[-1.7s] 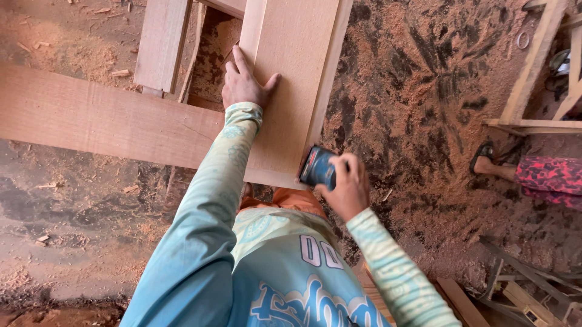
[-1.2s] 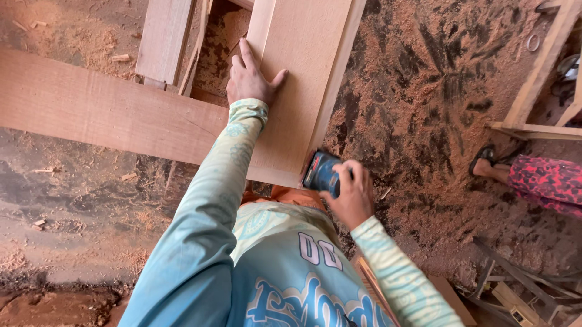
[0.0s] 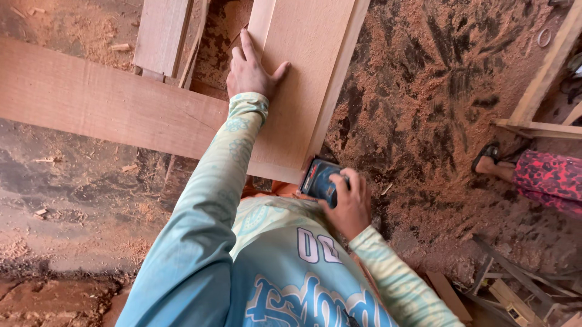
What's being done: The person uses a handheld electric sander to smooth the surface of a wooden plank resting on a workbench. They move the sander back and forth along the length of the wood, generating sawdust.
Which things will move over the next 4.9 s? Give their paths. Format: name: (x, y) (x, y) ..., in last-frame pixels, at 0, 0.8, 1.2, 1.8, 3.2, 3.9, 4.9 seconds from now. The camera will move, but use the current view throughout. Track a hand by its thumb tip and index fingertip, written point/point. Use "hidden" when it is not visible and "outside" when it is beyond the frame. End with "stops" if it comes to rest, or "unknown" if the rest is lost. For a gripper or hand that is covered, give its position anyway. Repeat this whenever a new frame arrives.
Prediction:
blue electric palm sander: (323, 181) (330, 153) (345, 105) (333, 144) (342, 99) (330, 143) (351, 56)
right hand: (321, 202)/(333, 178) (330, 177)/(343, 149) (348, 130)/(361, 98) (335, 166)/(346, 139) (346, 124)/(357, 90) (332, 167)/(341, 139) (355, 83)/(370, 42)

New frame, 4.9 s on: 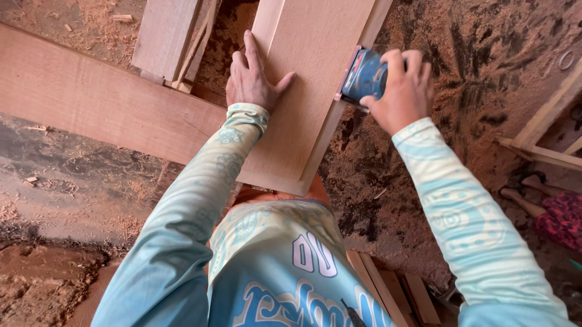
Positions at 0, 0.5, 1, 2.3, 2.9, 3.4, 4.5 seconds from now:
blue electric palm sander: (366, 77) (353, 92) (344, 125) (321, 164) (339, 135) (352, 90) (338, 134)
left hand: (294, 78)/(243, 31) (264, 40)/(255, 50) (267, 28)/(261, 36) (266, 69)/(226, 49) (281, 76)/(240, 56) (281, 67)/(243, 45) (281, 85)/(244, 58)
right hand: (367, 105)/(387, 66) (357, 113)/(371, 76) (350, 145)/(358, 118) (319, 188)/(327, 160) (344, 159)/(355, 129) (358, 111)/(370, 76) (341, 157)/(354, 127)

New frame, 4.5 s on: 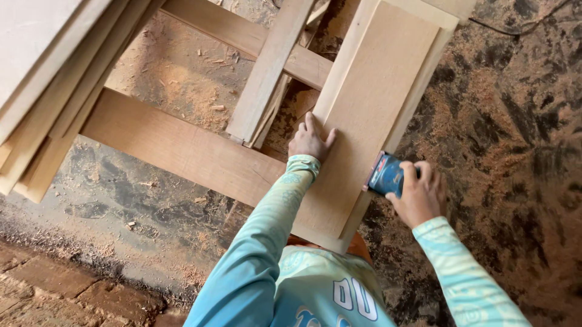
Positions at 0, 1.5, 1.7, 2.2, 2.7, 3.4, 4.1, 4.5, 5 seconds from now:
blue electric palm sander: (388, 175) (378, 199) (377, 199) (384, 183) (404, 142) (388, 169) (385, 177) (413, 118) (437, 65)
left hand: (336, 132)/(307, 112) (333, 129)/(301, 109) (332, 130)/(300, 108) (332, 130)/(301, 108) (334, 126)/(303, 105) (334, 124)/(302, 103) (333, 126)/(300, 103) (334, 123)/(302, 100) (336, 123)/(304, 99)
right hand: (392, 197)/(404, 168) (379, 222)/(390, 196) (378, 223)/(391, 197) (387, 206)/(404, 176) (408, 166)/(422, 131) (395, 193)/(406, 164) (390, 201)/(403, 170) (415, 141)/(436, 104) (437, 81)/(465, 37)

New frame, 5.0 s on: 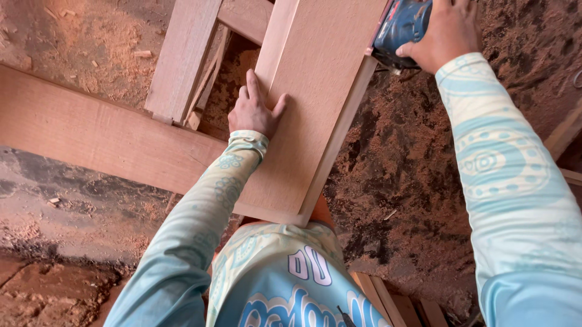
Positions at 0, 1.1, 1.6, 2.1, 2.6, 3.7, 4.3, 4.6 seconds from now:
blue electric palm sander: (401, 29) (357, 158) (405, 92) (421, 40) (362, 132) (391, 121) (440, 36) (446, 24)
left hand: (287, 97)/(247, 67) (302, 103)/(266, 63) (313, 104)/(284, 67) (292, 116)/(261, 81) (295, 110)/(264, 73) (323, 113)/(298, 79) (327, 114)/(301, 78) (329, 113)/(303, 77)
right hand: (399, 48)/outside (355, 180)/(372, 153) (394, 116)/(420, 77) (424, 38)/outside (360, 141)/(372, 112) (388, 141)/(407, 108) (434, 59)/(462, 14) (442, 43)/outside

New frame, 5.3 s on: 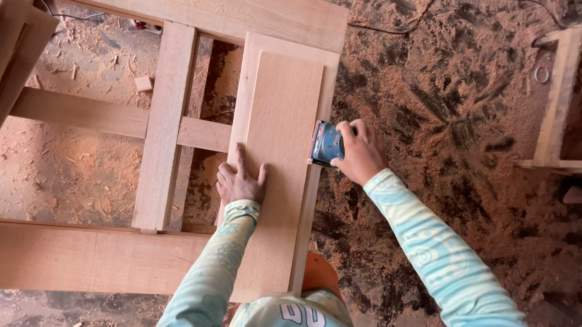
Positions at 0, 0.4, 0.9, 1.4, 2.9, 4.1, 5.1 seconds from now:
blue electric palm sander: (329, 144) (336, 96) (337, 79) (325, 179) (345, 59) (341, 69) (341, 65)
right hand: (334, 165)/(340, 131) (342, 117)/(347, 80) (343, 99)/(348, 61) (331, 202)/(337, 171) (350, 72)/(360, 29) (347, 85)/(350, 43) (348, 81)/(351, 40)

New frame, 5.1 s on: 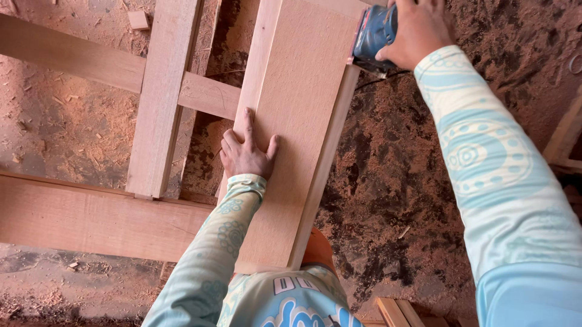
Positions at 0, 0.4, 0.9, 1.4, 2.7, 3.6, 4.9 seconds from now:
blue electric palm sander: (376, 36) (347, 117) (361, 77) (350, 114) (378, 30) (363, 80) (344, 177)
right hand: (380, 57)/(394, 6) (353, 143)/(364, 105) (367, 102)/(379, 60) (356, 137)/(369, 102) (380, 48)/(401, 1) (368, 105)/(378, 65) (347, 199)/(361, 171)

